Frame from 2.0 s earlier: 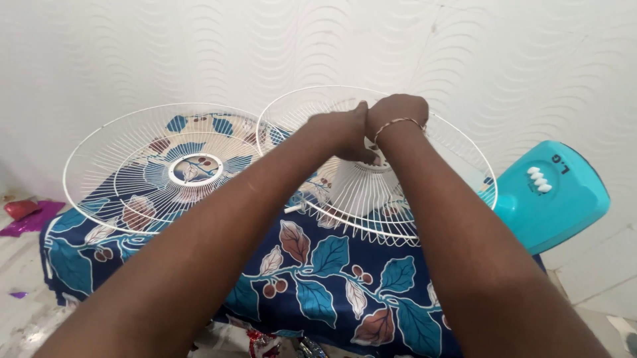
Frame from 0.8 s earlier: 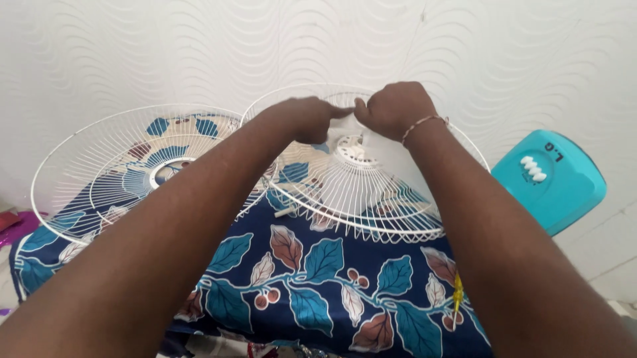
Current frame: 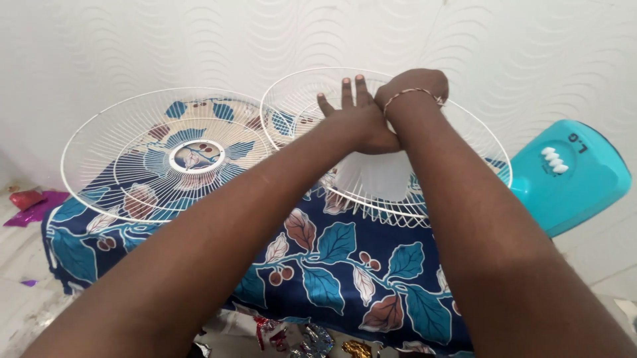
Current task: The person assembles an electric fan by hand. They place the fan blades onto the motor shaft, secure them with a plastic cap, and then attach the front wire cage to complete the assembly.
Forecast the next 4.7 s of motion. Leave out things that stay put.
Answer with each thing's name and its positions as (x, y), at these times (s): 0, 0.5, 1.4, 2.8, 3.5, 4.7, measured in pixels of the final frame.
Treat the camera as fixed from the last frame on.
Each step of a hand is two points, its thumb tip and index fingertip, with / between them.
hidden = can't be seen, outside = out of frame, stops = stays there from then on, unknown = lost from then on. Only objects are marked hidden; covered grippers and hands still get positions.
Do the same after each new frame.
translucent plastic fan blades: (383, 167) (363, 150) (348, 132) (397, 130) (387, 120) (388, 148)
white plastic blade cap: (394, 99) (392, 91) (388, 95) (390, 94) (385, 92) (375, 122)
small white oscillation knob: (298, 194) (298, 194) (298, 194) (298, 194) (298, 194) (469, 265)
left hand: (417, 151)/(383, 95) (396, 149)/(384, 93) (365, 143)/(378, 98) (334, 111)/(376, 100) (350, 134)/(373, 86) (318, 162)/(312, 168)
right hand: (390, 92)/(406, 103) (391, 86)/(404, 97) (381, 87)/(407, 107) (385, 88)/(411, 102) (381, 89)/(408, 100) (407, 265)/(411, 276)

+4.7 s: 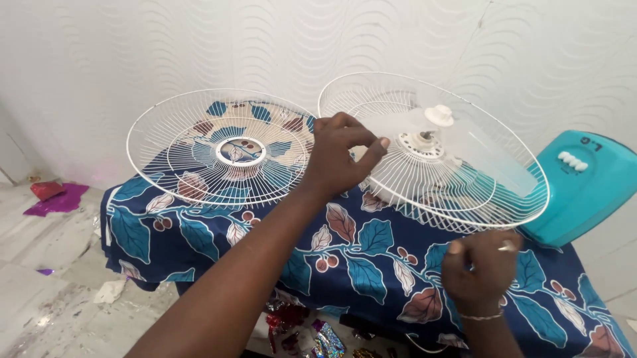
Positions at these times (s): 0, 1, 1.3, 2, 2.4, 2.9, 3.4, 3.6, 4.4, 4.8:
table fan with teal base and white rear cage: (426, 154) (439, 162) (443, 161) (448, 158) (448, 156) (446, 158) (450, 160) (465, 161) (484, 183) (499, 181)
translucent plastic fan blades: (448, 137) (441, 137) (443, 135) (452, 137) (455, 139) (453, 139) (485, 157) (506, 159) (521, 156) (537, 162)
white plastic blade cap: (439, 115) (448, 116) (451, 115) (459, 115) (462, 117) (459, 116) (489, 128) (502, 124) (521, 140) (528, 141)
small white oscillation knob: (506, 248) (362, 174) (360, 176) hidden hidden hidden hidden (403, 183) (403, 208) (409, 212)
left hand: (385, 147)/(376, 154) (378, 157)/(379, 149) (353, 181)/(350, 168) (374, 168)/(370, 161) (381, 170)/(376, 158) (384, 178)/(379, 168) (393, 183)/(391, 170) (394, 187)/(394, 177) (396, 212)/(397, 201) (404, 219)/(406, 202)
right hand: (457, 240)/(460, 251) (392, 187)/(409, 177) (391, 188)/(406, 182) (408, 192)/(412, 192) (384, 172)/(383, 178) (409, 191)/(410, 190) (425, 187)/(430, 178) (437, 197)/(443, 186) (455, 207)/(469, 196) (486, 211)/(484, 193)

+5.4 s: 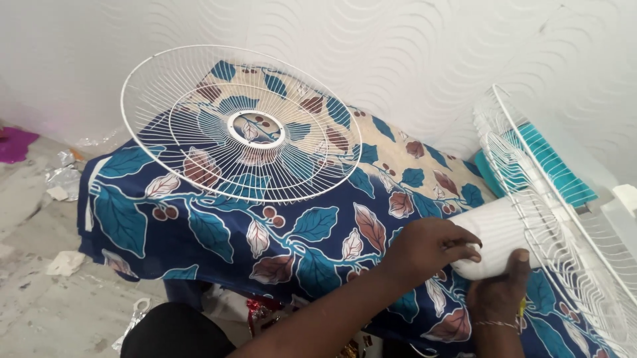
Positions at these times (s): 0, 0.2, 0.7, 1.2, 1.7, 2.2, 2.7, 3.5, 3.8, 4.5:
table fan with teal base and white rear cage: (542, 214) (533, 214) (509, 205) (503, 195) (507, 201) (511, 203) (515, 206) (509, 203) (509, 202) (505, 198)
translucent plastic fan blades: (612, 207) (600, 202) (569, 203) (549, 190) (557, 193) (561, 196) (565, 200) (558, 197) (558, 196) (554, 192)
white plastic blade cap: (626, 198) (611, 189) (564, 171) (548, 158) (556, 162) (559, 164) (562, 166) (557, 163) (555, 162) (550, 159)
small white oscillation knob: (472, 247) (463, 241) (443, 235) (439, 231) (442, 234) (442, 239) (444, 239) (442, 237) (439, 235) (434, 231)
left hand: (475, 255)/(474, 242) (466, 247)/(463, 234) (447, 240)/(444, 229) (446, 241)/(441, 226) (448, 244)/(443, 229) (443, 243)/(443, 234) (442, 240)/(442, 232) (441, 239)/(440, 232) (442, 240)/(438, 231) (434, 232)/(435, 229)
right hand: (523, 252)/(510, 226) (503, 249)/(507, 227) (502, 239)/(492, 219) (480, 228)/(490, 210) (486, 234)/(498, 212) (489, 237)/(506, 214) (493, 239)/(509, 216) (489, 238)/(502, 216) (488, 238)/(499, 216) (484, 235)/(499, 213)

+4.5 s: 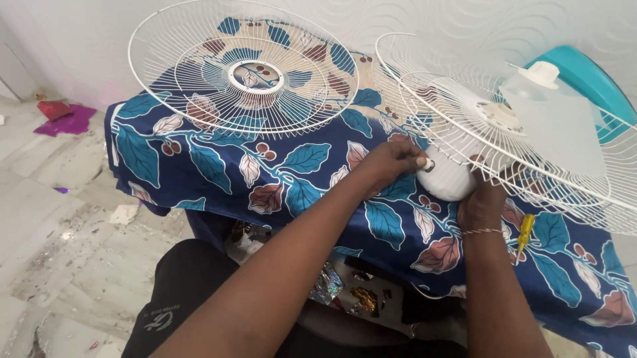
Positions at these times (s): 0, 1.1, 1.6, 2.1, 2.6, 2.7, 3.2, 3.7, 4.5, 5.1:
table fan with teal base and white rear cage: (496, 123) (483, 124) (476, 117) (482, 126) stops
translucent plastic fan blades: (545, 109) (535, 108) (525, 100) (518, 102) (514, 103) (515, 103) (516, 103) (514, 103) (513, 107) (511, 108)
white plastic blade cap: (540, 74) (533, 72) (528, 65) (524, 68) (523, 65) (524, 66) (523, 66) (522, 66) (521, 69) (519, 71)
left hand: (424, 163)/(427, 162) (430, 172)/(422, 164) (426, 164)/(426, 155) (430, 163)/(415, 150) (430, 168)/(419, 156) (432, 170)/(421, 156) (431, 168)/(419, 161) (434, 167)/(412, 157) (430, 176)/(419, 158) (427, 177)/(418, 164)
right hand: (472, 161)/(493, 141) (464, 161)/(495, 144) (458, 157)/(497, 141) (456, 159)/(495, 146) (454, 157)/(491, 143) (455, 157)/(493, 144) (454, 157)/(488, 143) (453, 157)/(485, 144) (448, 164)/(467, 149) (452, 161)/(476, 152)

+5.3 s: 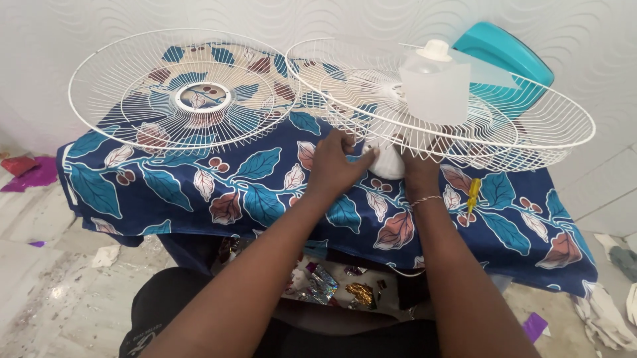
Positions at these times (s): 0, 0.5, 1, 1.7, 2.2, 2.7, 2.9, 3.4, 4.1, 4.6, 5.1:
left hand: (374, 153)/(352, 148) (377, 155)/(357, 147) (372, 148)/(353, 164) (374, 147)/(357, 156) (374, 148)/(354, 152) (375, 147)/(357, 153) (378, 153)/(358, 144) (374, 149)/(355, 145) (374, 143)/(355, 151) (374, 146)/(357, 146) (373, 143)/(354, 152)

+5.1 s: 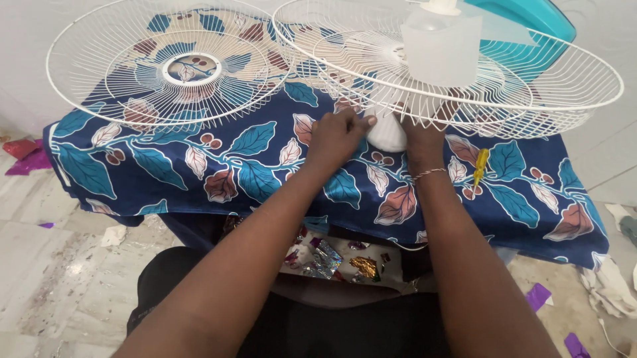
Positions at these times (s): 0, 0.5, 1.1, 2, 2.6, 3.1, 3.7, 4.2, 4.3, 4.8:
table fan with teal base and white rear cage: (418, 68) (419, 68) (416, 69) (418, 66) (417, 68) (415, 69) (414, 83) (416, 72) (419, 69) (403, 53)
translucent plastic fan blades: (443, 45) (443, 44) (441, 46) (442, 42) (440, 45) (438, 46) (437, 62) (441, 55) (445, 51) (423, 28)
white plastic blade cap: (442, 6) (442, 8) (441, 12) (441, 10) (440, 9) (438, 9) (434, 17) (438, 8) (442, 4) outside
small white oscillation knob: (369, 115) (368, 121) (367, 121) (368, 118) (367, 120) (368, 121) (371, 136) (367, 130) (369, 124) (349, 96)
left hand: (374, 120)/(354, 131) (374, 130)/(358, 117) (373, 130)/(359, 117) (374, 126)/(358, 114) (373, 129)/(357, 116) (374, 123)/(358, 118) (372, 142)/(364, 126) (368, 126)/(355, 133) (368, 122)/(356, 131) (351, 101)/(340, 103)
right hand: (397, 110)/(422, 94) (398, 110)/(427, 91) (394, 112)/(421, 92) (397, 108)/(425, 89) (396, 110)/(416, 92) (397, 109)/(410, 97) (406, 128)/(407, 111) (411, 117)/(418, 99) (420, 108)/(429, 92) (410, 95)/(418, 80)

